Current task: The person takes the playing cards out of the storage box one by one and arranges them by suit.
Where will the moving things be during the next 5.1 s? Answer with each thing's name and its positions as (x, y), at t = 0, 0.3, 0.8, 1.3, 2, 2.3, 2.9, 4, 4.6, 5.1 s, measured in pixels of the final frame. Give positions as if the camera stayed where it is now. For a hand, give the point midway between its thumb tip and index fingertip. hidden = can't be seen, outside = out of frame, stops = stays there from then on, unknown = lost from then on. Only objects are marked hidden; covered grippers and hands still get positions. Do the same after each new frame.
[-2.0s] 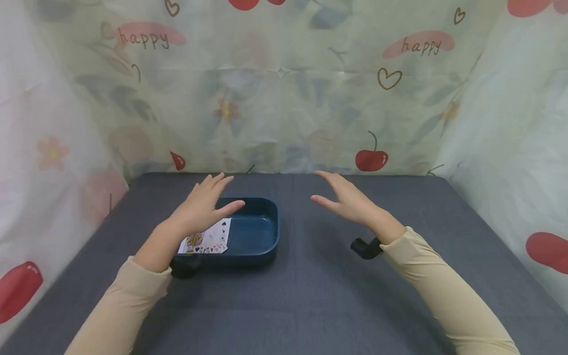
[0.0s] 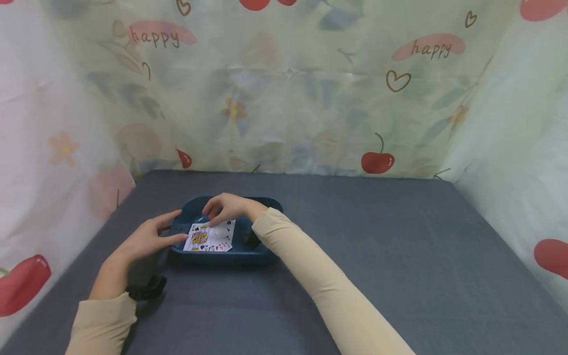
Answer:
king of spades playing card: (199, 238) (199, 238) (201, 236) (202, 231) (273, 180) (300, 184) (305, 193) (302, 197) stops
right hand: (210, 218) (210, 223) (205, 226) (207, 216) (278, 167) (303, 173) (307, 187) (274, 177) (215, 204) (208, 219)

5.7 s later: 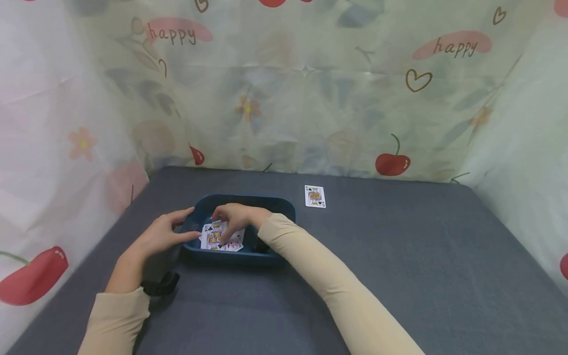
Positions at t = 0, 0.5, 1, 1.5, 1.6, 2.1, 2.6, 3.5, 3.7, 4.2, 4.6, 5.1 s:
king of clubs playing card: (214, 237) (215, 233) (231, 196) (271, 180) (278, 181) (320, 180) (344, 191) (342, 195) stops
right hand: (219, 229) (219, 219) (236, 186) (276, 177) (282, 176) (322, 176) (346, 186) (344, 191) (346, 189) (319, 178) (284, 180) (237, 203)

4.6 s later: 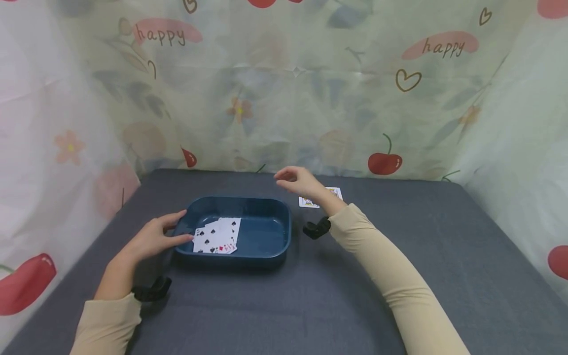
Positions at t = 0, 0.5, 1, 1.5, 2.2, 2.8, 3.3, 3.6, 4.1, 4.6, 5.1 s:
five of spades playing card: (207, 241) (207, 241) (207, 241) (207, 240) (210, 234) (217, 218) (272, 189) (301, 194) (313, 206) (311, 222) (311, 223)
right hand: (276, 181) (229, 205) (212, 220) (211, 232) (216, 224) (224, 203) (277, 175) (303, 179) (317, 194) (313, 206) (315, 208)

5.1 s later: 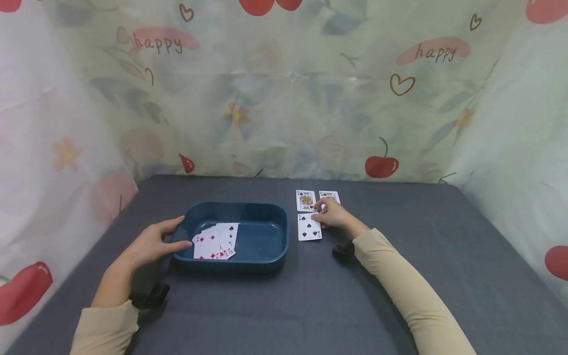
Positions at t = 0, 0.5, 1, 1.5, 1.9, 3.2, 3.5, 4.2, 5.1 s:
four of diamonds playing card: (207, 247) (207, 247) (207, 247) (207, 247) (207, 247) (207, 247) (207, 246) (216, 228) (284, 187)
right hand: (313, 212) (313, 212) (312, 206) (280, 196) (241, 202) (213, 233) (214, 237) (221, 207) (288, 179)

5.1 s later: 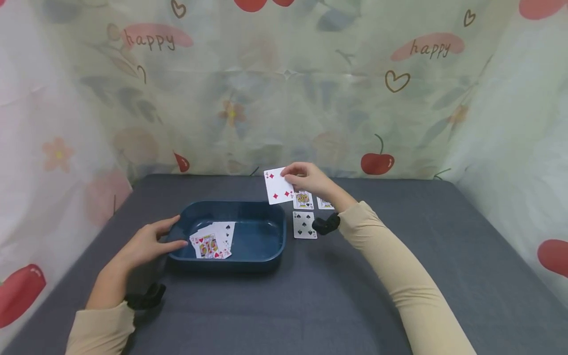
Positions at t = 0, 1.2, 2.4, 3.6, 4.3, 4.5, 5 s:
four of diamonds playing card: (280, 185) (352, 195) (351, 200) stops
right hand: (284, 178) (355, 192) (337, 184) (218, 209) (212, 234) (213, 237) (213, 232)

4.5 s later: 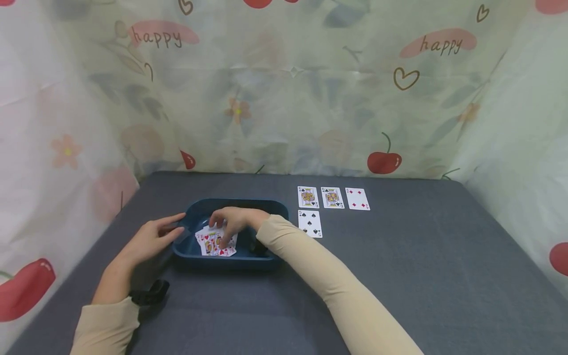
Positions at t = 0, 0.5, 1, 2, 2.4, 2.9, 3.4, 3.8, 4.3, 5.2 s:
king of hearts playing card: (214, 244) (215, 241) (224, 217) (329, 185) (367, 190) (386, 197) (382, 199) stops
right hand: (218, 235) (218, 229) (225, 199) (329, 177) (368, 183) (386, 192) (381, 195) (383, 194) (370, 183) (263, 193)

